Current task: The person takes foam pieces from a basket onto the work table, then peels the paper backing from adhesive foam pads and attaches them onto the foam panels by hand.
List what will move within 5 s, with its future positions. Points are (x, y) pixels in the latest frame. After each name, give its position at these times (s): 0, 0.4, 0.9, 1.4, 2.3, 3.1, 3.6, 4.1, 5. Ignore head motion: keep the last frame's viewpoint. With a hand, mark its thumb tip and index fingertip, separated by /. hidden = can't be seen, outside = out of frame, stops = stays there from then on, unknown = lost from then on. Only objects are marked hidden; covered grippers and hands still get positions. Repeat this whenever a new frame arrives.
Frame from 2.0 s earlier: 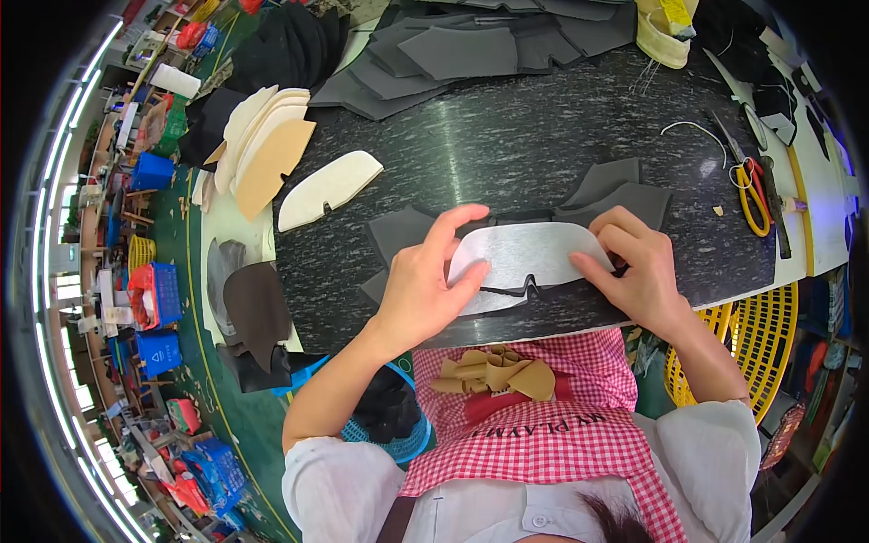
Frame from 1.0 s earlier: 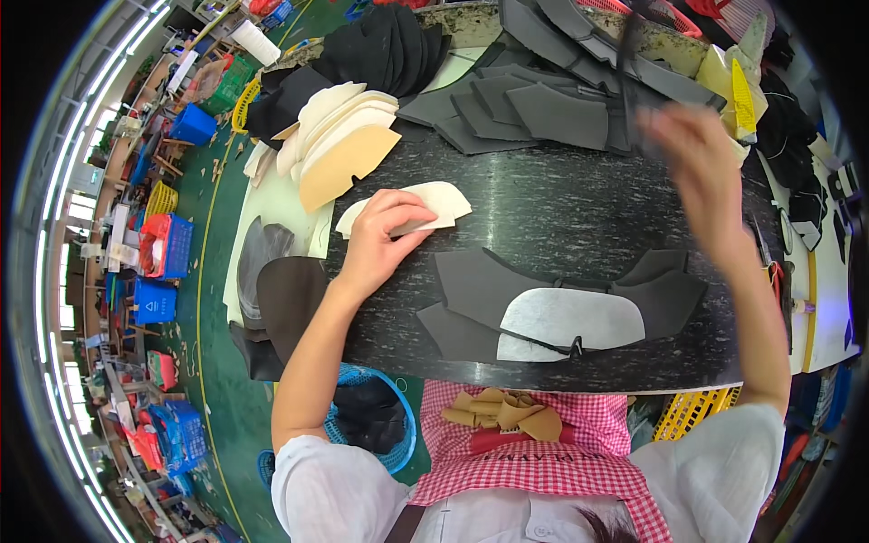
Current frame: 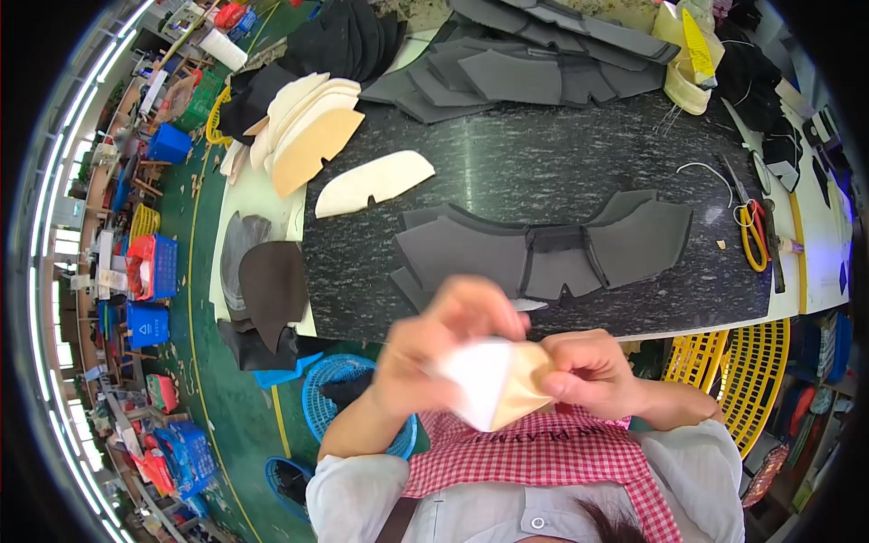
white adhesive foam pad: (486, 381) (553, 389) (579, 257) (624, 278) (624, 278) (624, 278) hidden hidden hidden
white adhesive foam pad: (373, 183) (373, 183) (373, 183) (397, 174) (476, 298) (426, 348) (581, 261) (618, 274) (618, 274)
gray foam panel: hidden hidden (604, 42) (562, 10) (556, 229) stops
gray foam panel: hidden hidden hidden hidden (586, 14) (586, 14) (586, 14) (586, 14) (560, 19)
left hand: (444, 384)/(453, 356) (565, 431)/(560, 371) (521, 281)/(524, 241) (400, 197)/(397, 170) (476, 372)/(483, 328) (369, 345)/(382, 322) (531, 300)/(517, 226) (506, 268)/(523, 253) (398, 205)/(400, 189)
right hand: (533, 396)/(555, 395) (566, 409)/(578, 382) (606, 270)/(625, 262) (594, 45)/(596, 28) (534, 353)/(535, 342) (574, 399)/(590, 393) (626, 256)/(643, 249) (629, 141)/(651, 138) (622, 101)/(590, 69)

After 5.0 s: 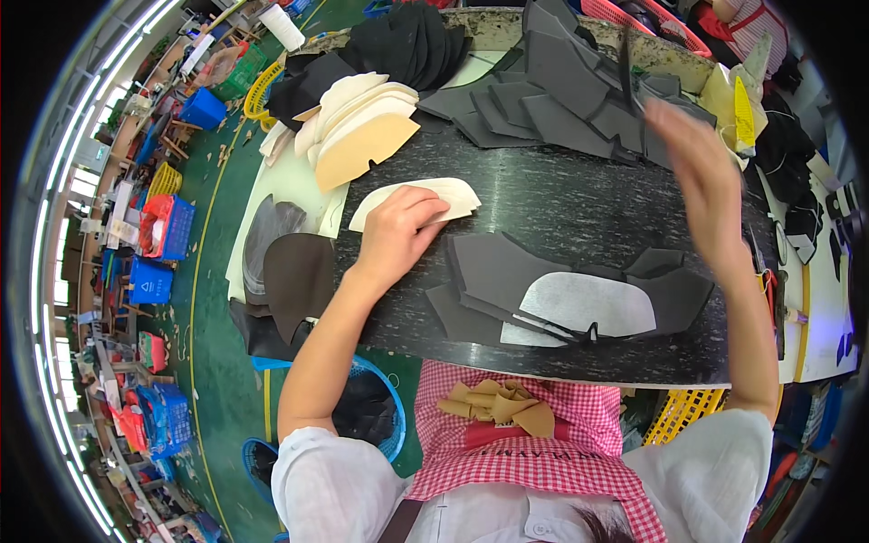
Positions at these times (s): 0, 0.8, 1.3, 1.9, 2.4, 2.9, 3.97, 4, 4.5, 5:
white adhesive foam pad: (424, 198) (612, 290) (468, 319) (606, 290) (594, 294) (594, 294) hidden hidden hidden hidden
white adhesive foam pad: hidden (384, 183) (384, 183) (384, 183) (384, 183) (401, 179) (578, 410) (574, 426) (579, 414) (626, 290)
gray foam panel: (629, 75) (592, 260) (592, 260) (592, 260) (592, 260) (592, 260) hidden hidden hidden hidden
gray foam panel: hidden (633, 125) (633, 125) (633, 125) (633, 125) (604, 111) (597, 289) stops
left hand: (435, 222)/(440, 207) (467, 290)/(457, 222) (410, 249)/(450, 266) (567, 315)/(574, 259) (529, 291)/(535, 268) (405, 206)/(393, 185) (550, 450)/(548, 423) (547, 447)/(546, 427) (579, 465)/(603, 400) (580, 294)/(591, 244)
right hand: (669, 164)/(646, 128) (634, 338)/(647, 343) (575, 429)/(592, 427) (647, 282)/(659, 276) (653, 220)/(674, 210) (637, 137)/(631, 111) (575, 443)/(573, 445) (582, 438)/(579, 443) (592, 432)/(605, 417) (645, 287)/(662, 290)

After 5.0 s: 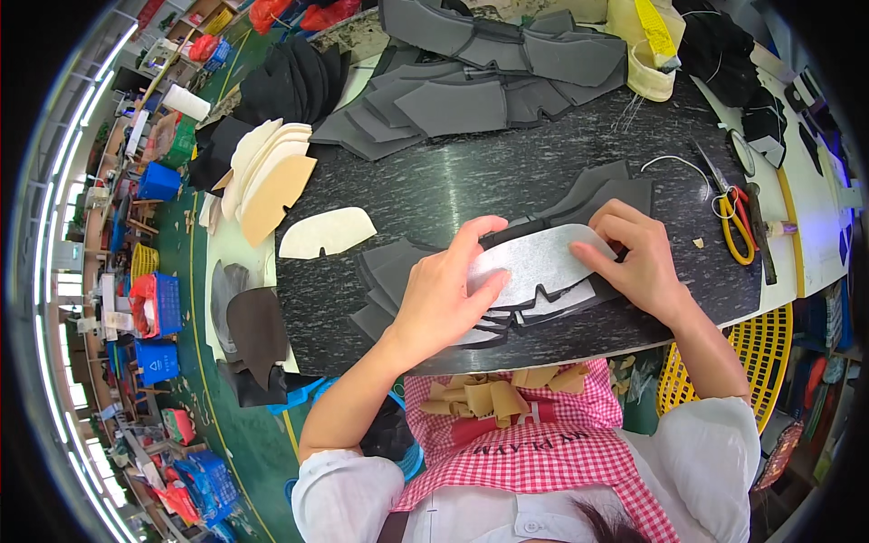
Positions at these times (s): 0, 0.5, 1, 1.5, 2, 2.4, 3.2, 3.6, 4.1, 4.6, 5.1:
white adhesive foam pad: (540, 262) (476, 295) (476, 295) (476, 295) (476, 295) (476, 295) (476, 295) (476, 295) hidden hidden hidden
white adhesive foam pad: (327, 232) (345, 230) (337, 255) (420, 429) (338, 368) (531, 367) (481, 226) stops
white adhesive foam pad: (276, 197) (276, 197) (276, 197) (276, 197) (276, 197) (276, 197) (291, 177) (291, 206) (352, 251) (450, 275) (432, 398)
white adhesive foam pad: hidden hidden hidden hidden hidden hidden hidden hidden (356, 216) (322, 241) (314, 247)
gray foam panel: (519, 102) (503, 104) (488, 245) (518, 253) (518, 253) (518, 253) (518, 253) hidden hidden hidden hidden
gray foam panel: hidden hidden (522, 112) (522, 112) (522, 112) (522, 112) (507, 118) (476, 229) (543, 229) stops
left hand: (501, 277)/(496, 223) (343, 249)/(330, 231) (331, 267)/(335, 249) (473, 438)/(438, 399) (272, 346)/(300, 342) (519, 394)/(523, 324) (299, 188)/(288, 172) (286, 216)/(287, 207) (296, 251)/(298, 232) (422, 296)/(437, 247) (484, 448)/(448, 363)
right hand: (575, 249)/(598, 245) (513, 91)/(521, 72) (546, 292)/(525, 248) (457, 408)/(478, 404) (532, 413)/(556, 405) (577, 371)/(583, 363) (541, 146)/(528, 115) (546, 241)/(521, 203) (382, 247)/(399, 245) (475, 308)/(470, 306) (460, 428)/(483, 416)

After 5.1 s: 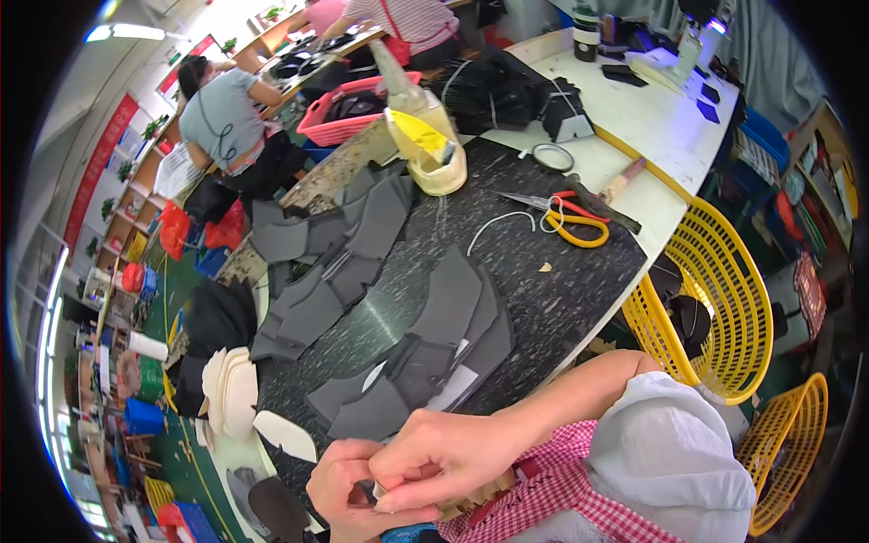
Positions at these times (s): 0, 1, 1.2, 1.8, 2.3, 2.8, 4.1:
white adhesive foam pad: (373, 491) (422, 366) (430, 361) (418, 339) stops
white adhesive foam pad: (285, 434) (285, 434) (285, 434) (285, 433) (294, 416) (294, 429) (276, 432)
gray foam panel: (346, 278) (346, 278) (346, 278) (339, 272) (427, 373) stops
left hand: (436, 512)/(380, 468) (410, 401)/(381, 369) (416, 396)/(395, 370) (312, 458)/(300, 433) (306, 426)/(300, 418) (293, 416)/(300, 416) (172, 491)/(167, 483)
right hand: (394, 501)/(412, 490) (449, 334)/(459, 321) (447, 332)/(457, 319) (361, 276)/(332, 269) (441, 396)/(418, 384) (327, 439)/(319, 431) (309, 445)/(314, 428)

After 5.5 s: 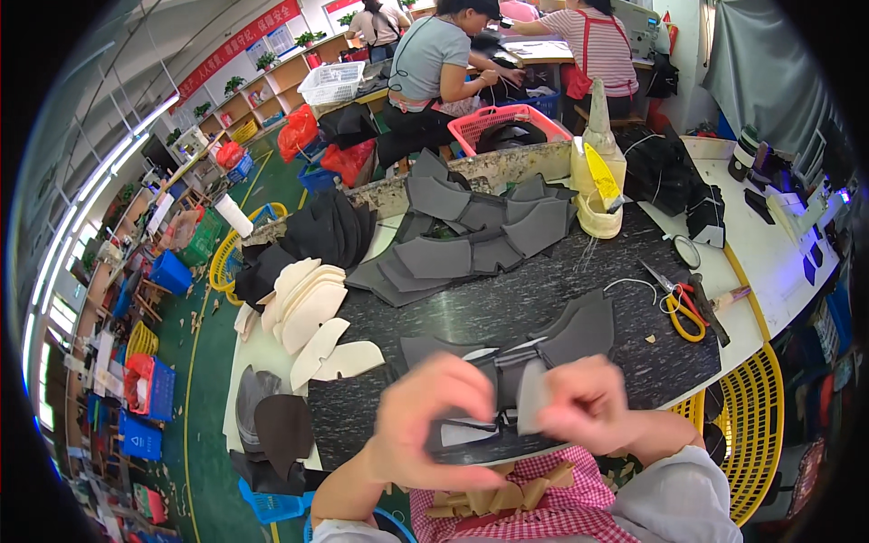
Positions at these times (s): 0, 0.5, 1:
white adhesive foam pad: (531, 396) (448, 418) (530, 429)
left hand: (517, 461)/(505, 407) (370, 387)/(394, 380) (510, 450)/(502, 401)
right hand: (527, 420)/(550, 425) (566, 450)/(566, 466) (574, 424)/(583, 420)

